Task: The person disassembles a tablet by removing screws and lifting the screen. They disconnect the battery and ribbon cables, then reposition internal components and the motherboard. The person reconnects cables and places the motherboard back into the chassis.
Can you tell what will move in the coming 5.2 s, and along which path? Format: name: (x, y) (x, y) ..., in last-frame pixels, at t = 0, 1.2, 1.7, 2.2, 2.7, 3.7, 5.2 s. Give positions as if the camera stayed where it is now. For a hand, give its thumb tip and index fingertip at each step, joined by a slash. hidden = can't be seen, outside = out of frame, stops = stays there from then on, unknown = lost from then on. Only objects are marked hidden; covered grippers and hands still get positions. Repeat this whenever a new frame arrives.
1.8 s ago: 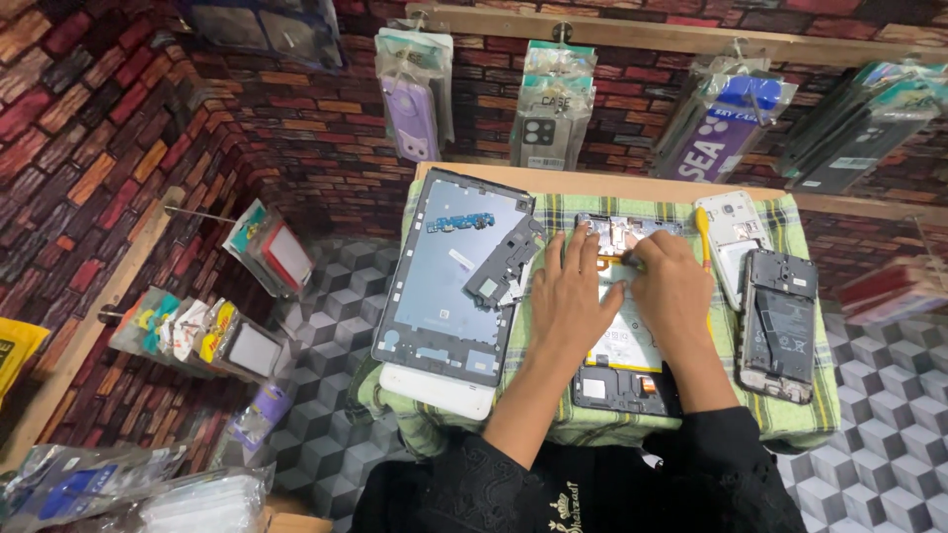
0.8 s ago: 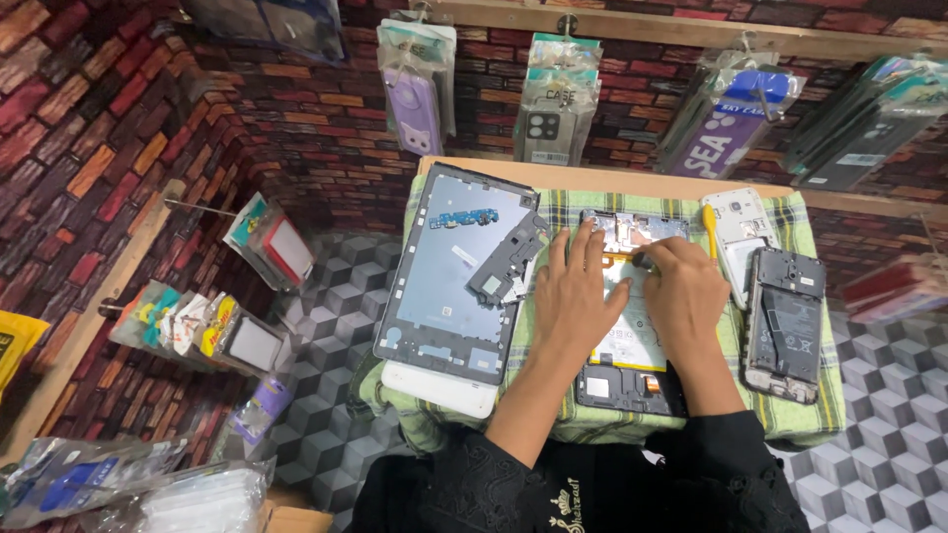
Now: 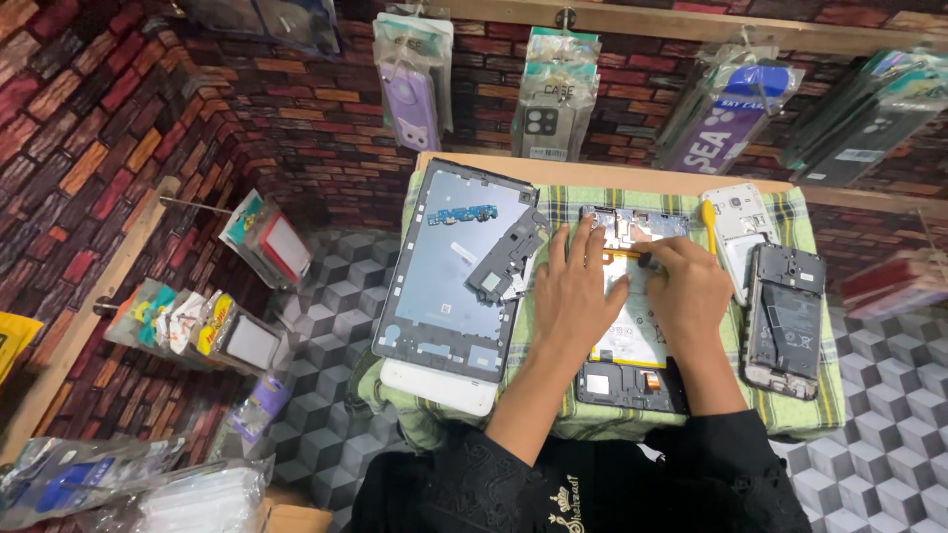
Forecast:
green and black screwdriver: (646, 259) (627, 256) (655, 251) (644, 252) (641, 253) (636, 254) hidden
right hand: (663, 269)/(645, 247) (643, 264)/(627, 249) (671, 264)/(650, 243) (663, 259)/(646, 247) (639, 269)/(634, 255) (648, 258)/(638, 237) (671, 253)/(659, 243)

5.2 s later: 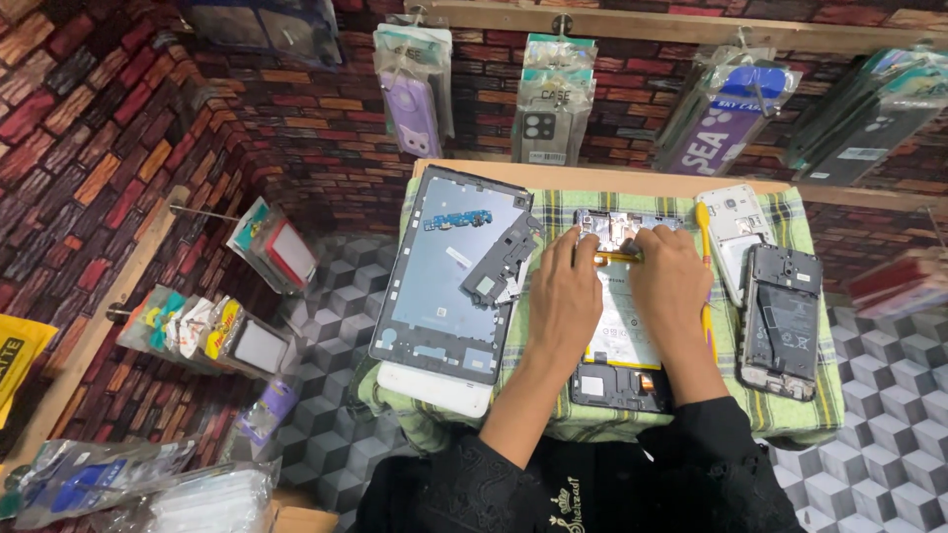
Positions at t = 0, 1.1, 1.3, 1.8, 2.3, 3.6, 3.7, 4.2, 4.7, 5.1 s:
green and black screwdriver: hidden (641, 264) (641, 264) (641, 266) (639, 265) (643, 261) (643, 261) (642, 262) (628, 257) (614, 258)
right hand: (648, 256)/(636, 246) (655, 260)/(647, 248) (656, 259)/(647, 246) (656, 261)/(648, 249) (656, 262)/(645, 250) (657, 261)/(647, 249) (657, 261)/(647, 249) (658, 261)/(647, 249) (647, 259)/(628, 245) (637, 260)/(605, 237)

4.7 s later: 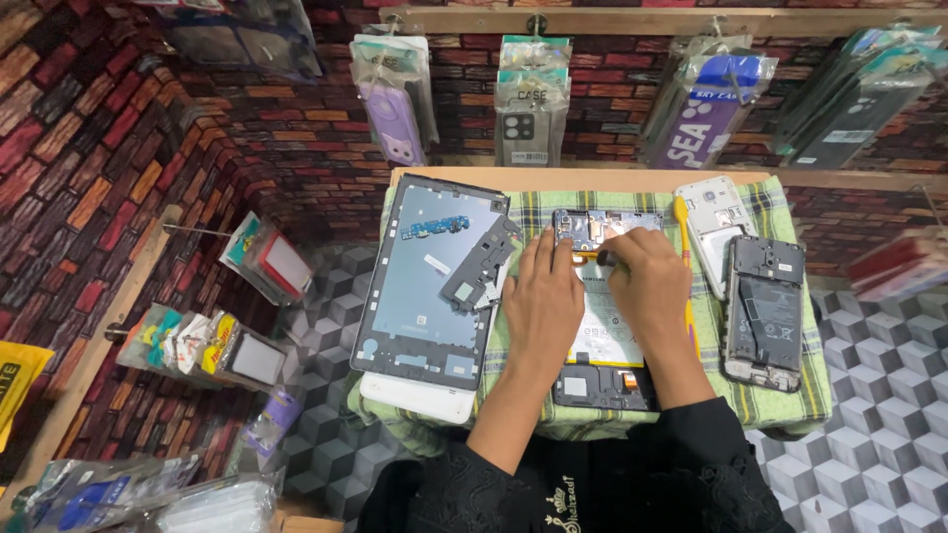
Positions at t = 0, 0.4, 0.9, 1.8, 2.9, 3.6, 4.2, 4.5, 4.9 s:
green and black screwdriver: (604, 259) (590, 261) (584, 260) (575, 272) (581, 273) (582, 273) (581, 276) (572, 280) (646, 275)
left hand: (572, 272)/(563, 243) (567, 272)/(554, 248) (566, 274)/(551, 250) (570, 283)/(551, 253) (563, 271)/(557, 236) (564, 274)/(551, 245) (568, 274)/(555, 245) (570, 288)/(554, 248) (559, 289)/(531, 233)
right hand: (624, 260)/(604, 247) (614, 262)/(580, 239) (607, 260)/(575, 240) (597, 265)/(569, 247) (604, 270)/(575, 240) (605, 271)/(570, 242) (599, 270)/(570, 252) (587, 269)/(569, 252) (570, 265)/(569, 258)

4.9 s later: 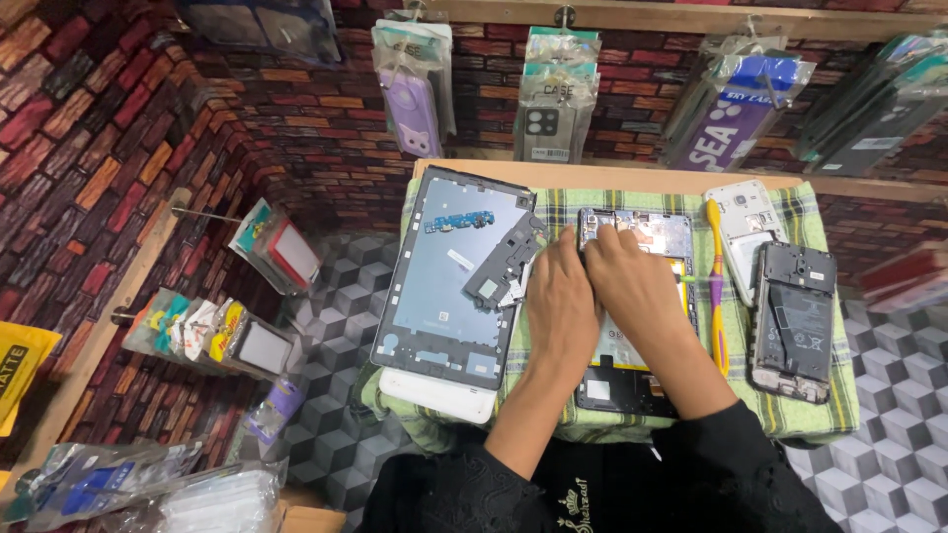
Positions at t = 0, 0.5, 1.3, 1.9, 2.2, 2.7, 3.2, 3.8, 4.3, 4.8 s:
green and black screwdriver: (684, 278) (602, 284) (641, 279) (656, 275) (659, 275) (662, 274) (650, 281) (628, 292) stops
left hand: (592, 291)/(566, 232) (585, 282)/(573, 233) (601, 286)/(616, 248) (604, 285)/(612, 254) (607, 289)/(621, 248) (611, 286)/(618, 255) (608, 283)/(613, 251) (611, 291)/(618, 250) (611, 284)/(613, 254) (608, 277)/(611, 250)
right hand: (604, 266)/(603, 259) (614, 287)/(605, 263) (663, 287)/(640, 257) (672, 292)/(656, 263) (674, 292)/(658, 263) (677, 292)/(660, 263) (666, 291)/(651, 274) (650, 292)/(623, 273) stops

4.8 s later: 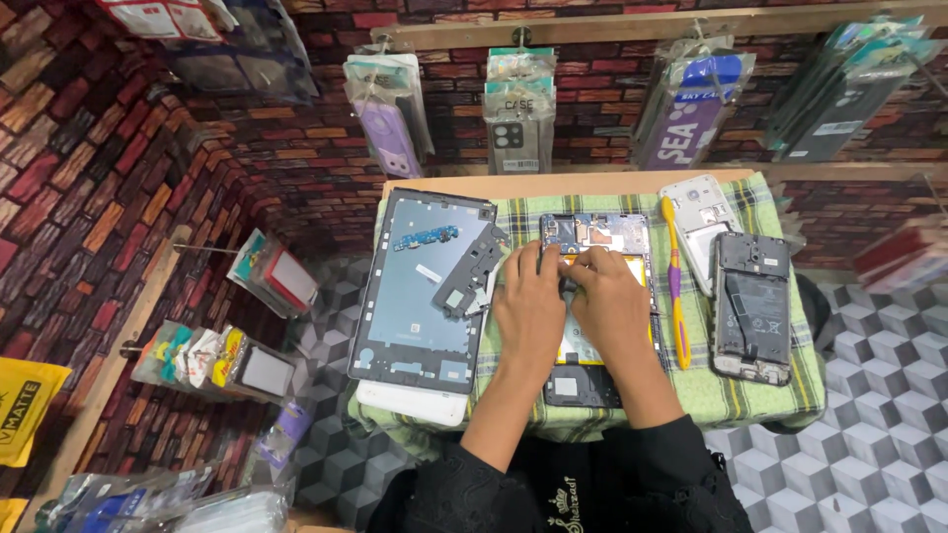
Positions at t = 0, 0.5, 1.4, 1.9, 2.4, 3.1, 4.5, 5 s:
green and black screwdriver: (567, 286) (569, 283) (606, 272) (665, 273) (710, 294) (669, 296) (661, 289) (661, 289)
left hand: (552, 275)/(551, 249) (551, 276)/(551, 249) (544, 276)/(547, 249) (540, 273)/(548, 247) (534, 279)/(539, 253) (532, 278)/(532, 255) (524, 273)/(518, 247) (529, 279)/(520, 249)
right hand: (587, 284)/(563, 267) (589, 282)/(562, 262) (616, 280)/(592, 242) (640, 256)/(653, 215) (692, 271)/(685, 259) (646, 306)/(655, 278) (549, 256)/(534, 246) (544, 275)/(532, 253)

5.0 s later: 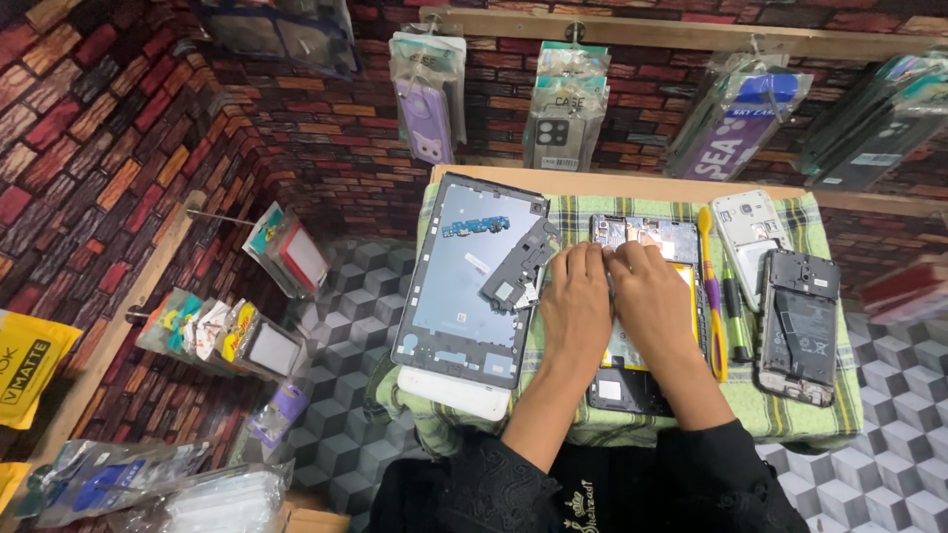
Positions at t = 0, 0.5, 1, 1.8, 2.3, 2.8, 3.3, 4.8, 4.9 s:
right hand: (618, 277)/(606, 253) (613, 270)/(610, 261) (637, 259)/(621, 242) (629, 262)/(614, 247) (619, 271)/(615, 260) (627, 263)/(610, 256) (633, 254)/(618, 233) (629, 255)/(615, 243) (628, 253)/(613, 241)

